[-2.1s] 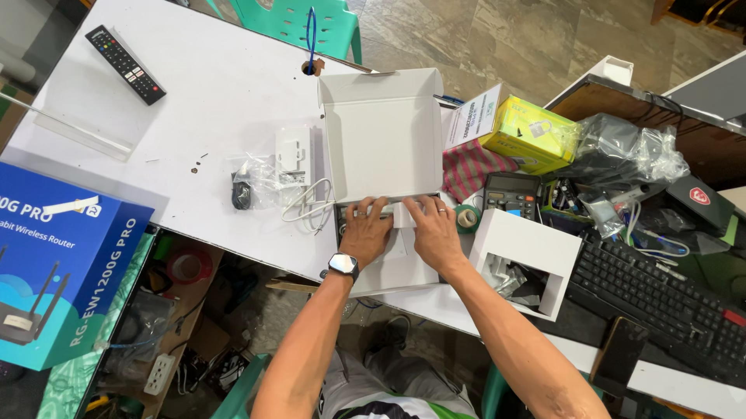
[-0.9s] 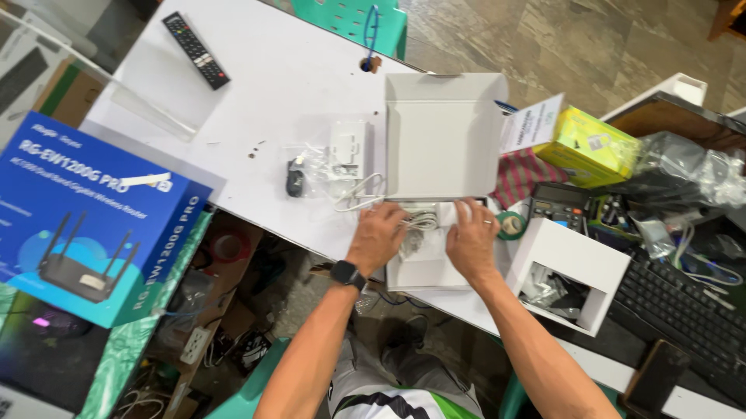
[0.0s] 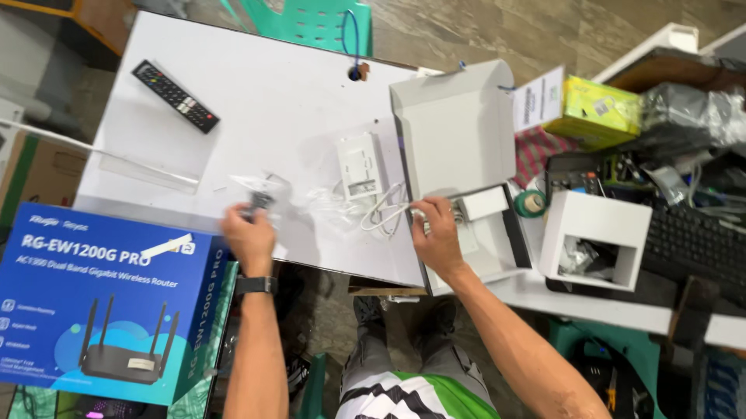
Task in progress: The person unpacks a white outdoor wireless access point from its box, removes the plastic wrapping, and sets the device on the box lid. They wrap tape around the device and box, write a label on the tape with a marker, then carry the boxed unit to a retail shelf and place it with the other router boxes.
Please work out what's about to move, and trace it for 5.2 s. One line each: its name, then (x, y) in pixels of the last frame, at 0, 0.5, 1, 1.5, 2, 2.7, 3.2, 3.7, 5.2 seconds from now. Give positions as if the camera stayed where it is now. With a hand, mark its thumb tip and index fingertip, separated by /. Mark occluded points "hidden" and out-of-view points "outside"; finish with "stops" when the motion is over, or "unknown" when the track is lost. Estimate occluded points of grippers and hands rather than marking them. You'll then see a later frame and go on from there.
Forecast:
open cardboard box with hinged lid: (457, 184) (435, 155) stops
black cord in clear plastic bag: (259, 200) (412, 199) (429, 197) (418, 185) stops
antennas in clear plastic bag: (580, 256) (580, 256) (580, 256) (580, 256) (666, 219) (590, 226) (619, 208) (468, 158) (434, 184)
white cardboard insert with cutout: (596, 240) (596, 240) (596, 240) (596, 240) (596, 240) (596, 240) (611, 201) (569, 210) (569, 210)
left hand: (260, 207)/(244, 203) (401, 200)/(396, 186) (418, 213)/(417, 195) (489, 209)/(489, 202) (542, 244)/(557, 244) (517, 249)/(530, 244) (542, 240)/(550, 209) (445, 181)/(443, 169) (423, 198)/(426, 180)
right hand: (416, 217)/(413, 206) (427, 220)/(430, 186) (435, 210)/(435, 190) (535, 204)/(535, 201) (550, 234)/(566, 229) (539, 229)/(560, 220) (578, 203)/(587, 193) (467, 189)/(459, 158) (442, 189)/(441, 179)

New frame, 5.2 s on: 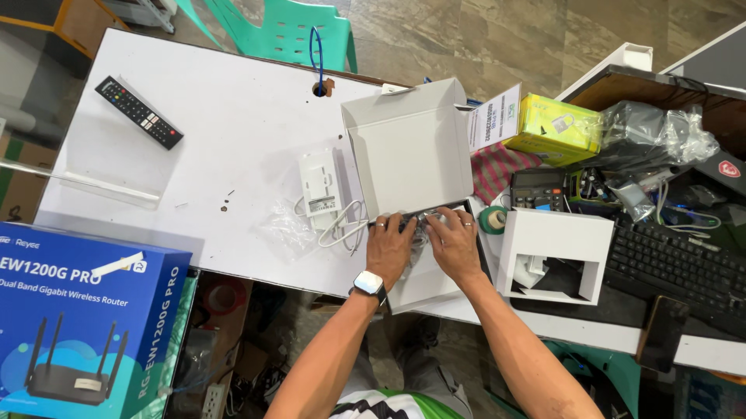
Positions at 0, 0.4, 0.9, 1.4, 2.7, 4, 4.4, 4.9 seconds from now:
white wireless access point: (319, 186) (319, 186) (327, 177) (315, 169) (304, 168) (456, 232) (454, 224) (456, 215)
loose white cable: (344, 227) (344, 227) (344, 227) (346, 210) (346, 230) (326, 216) stops
small white plastic port cover: hidden hidden hidden hidden hidden (530, 244) (527, 247) (547, 249)
left hand: (411, 235)/(414, 218) (399, 237)/(394, 218) (348, 188)/(292, 167) (337, 172)/(272, 157) (322, 166)/(261, 144) (444, 220)/(430, 210) (446, 216)/(426, 208) (447, 209)/(426, 199)
right hand: (430, 229)/(429, 218) (447, 217)/(448, 200) (358, 246)/(353, 237) (333, 235)/(339, 211) (379, 231)/(378, 221) (521, 256)/(535, 242) (531, 245)/(530, 240) (562, 226)/(543, 221)

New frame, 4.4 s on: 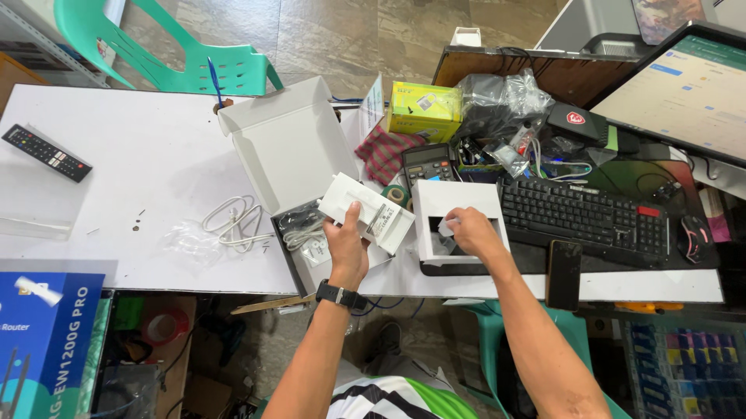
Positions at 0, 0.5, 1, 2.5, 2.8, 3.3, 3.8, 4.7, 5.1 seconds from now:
white wireless access point: (366, 213) (360, 202) (359, 192) (459, 217) (480, 224) (499, 231) (500, 230) (493, 232) (519, 235)
small white plastic port cover: (448, 227) (456, 222) (428, 210) (538, 239) (562, 253) (560, 249) (561, 247) (530, 249) (526, 274)
left hand: (354, 206)/(342, 204) (349, 197)/(337, 195) (354, 189)/(347, 180) (449, 224)/(418, 201) (467, 232)/(430, 197) (487, 239)/(446, 198) (493, 239)/(451, 198) (484, 235)/(448, 199) (459, 208)/(451, 183)
right hand: (449, 224)/(449, 221) (463, 199)/(449, 198) (447, 186)/(432, 178) (539, 253)/(557, 236) (560, 269)/(583, 227) (559, 248)/(570, 219) (563, 244)/(573, 215) (529, 242)/(536, 219) (545, 254)/(531, 237)

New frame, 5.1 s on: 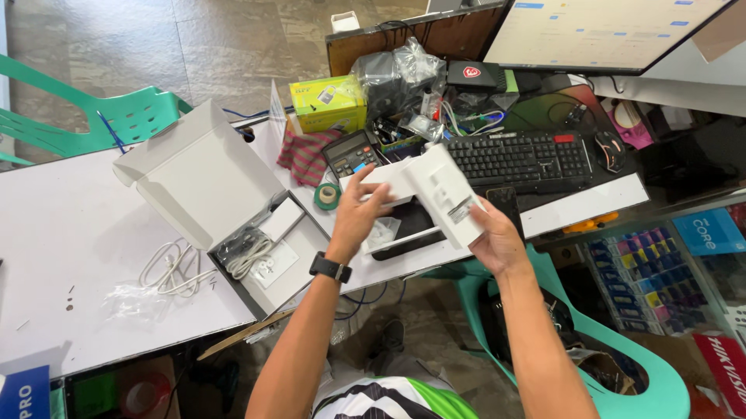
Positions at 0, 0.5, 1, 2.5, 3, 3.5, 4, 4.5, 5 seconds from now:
white wireless access point: (446, 196) (452, 214) (423, 224) (433, 188) (398, 181) (393, 183) (384, 191) (362, 200) (346, 207)
small white plastic port cover: (466, 229) (443, 249) (416, 257) (392, 201) (346, 194) (343, 206) hidden hidden hidden
translucent white plastic sleeve: (382, 232) (382, 230) (383, 208) (339, 241) (331, 241) (315, 242) (311, 250) (324, 248) (325, 246)
left hand: (384, 187)/(373, 165) (371, 233)/(373, 235) (366, 199)/(366, 197) (330, 233)/(338, 214) (326, 236)/(313, 225) (327, 227)/(291, 208) (317, 249)/(316, 162) (324, 206)/(326, 202) (329, 200)/(330, 195)
right hand: (476, 206)/(462, 194) (451, 239)/(446, 213) (424, 247)/(419, 220) (429, 213)/(431, 185) (380, 214)/(389, 189) (382, 216)/(387, 190) (371, 235)/(376, 197) (365, 228)/(368, 202) (358, 213)/(360, 188)

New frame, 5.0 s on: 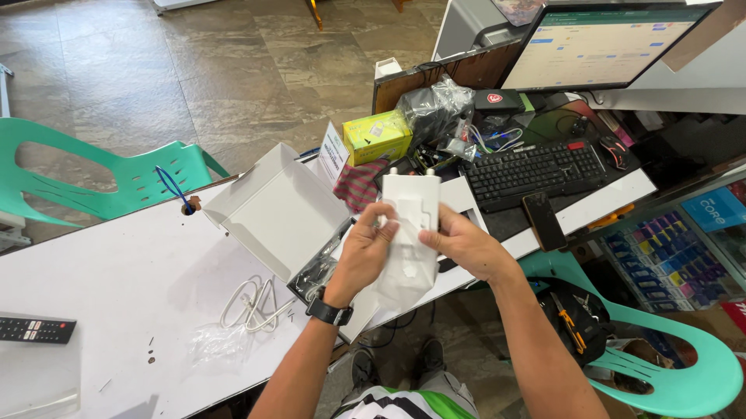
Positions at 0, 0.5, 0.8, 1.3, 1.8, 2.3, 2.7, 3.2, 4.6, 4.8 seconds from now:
white wireless access point: (409, 227) (393, 233) (404, 238) (401, 236) (386, 243) (391, 228) (388, 206) (408, 233) (410, 249) (406, 250)
translucent white plastic sleeve: (403, 263) (391, 257) (403, 261) (399, 247) (384, 250) (393, 233) (388, 205) (405, 229) (410, 249) (406, 250)
left hand: (395, 223)/(395, 218) (371, 213)/(378, 189) (383, 216)/(393, 215) (391, 225)/(397, 229) (375, 217)/(382, 224) (361, 210)/(366, 190) (391, 216)/(390, 212) (373, 206)/(386, 203) (412, 273)/(408, 238) (416, 248)/(404, 213)
right hand: (423, 231)/(415, 209) (421, 232)/(423, 233) (431, 213)/(429, 215) (429, 221)/(429, 223) (409, 236)/(406, 230) (422, 209)/(420, 211) (431, 198)/(424, 195) (419, 266)/(408, 234) (421, 227)/(424, 229) (424, 217)/(421, 215)

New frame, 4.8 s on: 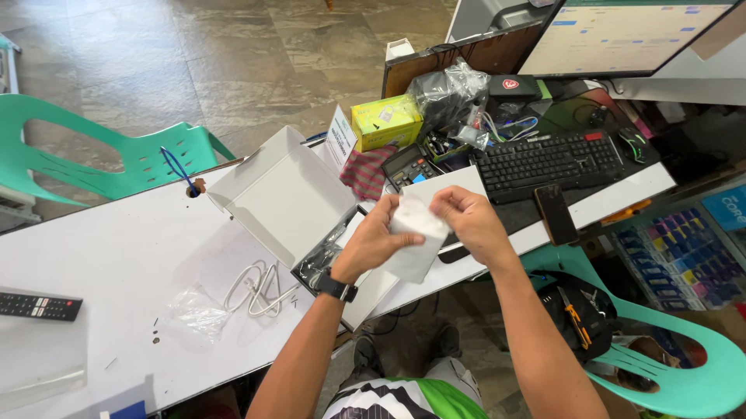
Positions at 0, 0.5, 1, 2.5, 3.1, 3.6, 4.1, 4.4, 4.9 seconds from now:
white wireless access point: (414, 239) (440, 216) (444, 228) (425, 253) (433, 232) (441, 229) stops
translucent white plastic sleeve: (414, 239) (440, 216) (444, 228) (425, 253) (433, 232) (441, 229) stops
white cardboard insert with cutout: (448, 206) (448, 206) (448, 206) (443, 193) (442, 157) (356, 245) (331, 270) stops
left hand: (424, 237)/(413, 201) (410, 201)/(402, 197) (413, 234)/(401, 236) (385, 257)/(374, 269) (404, 233)/(381, 236) (302, 278)/(297, 267) (307, 286)/(291, 281) (313, 283)/(298, 281) (315, 289)/(301, 290)
right hand: (433, 206)/(431, 204) (444, 241)/(454, 188) (468, 247)/(452, 211) (471, 187)/(469, 174) (470, 159)/(469, 142) (388, 220)/(378, 189) (378, 243)/(362, 216) stops

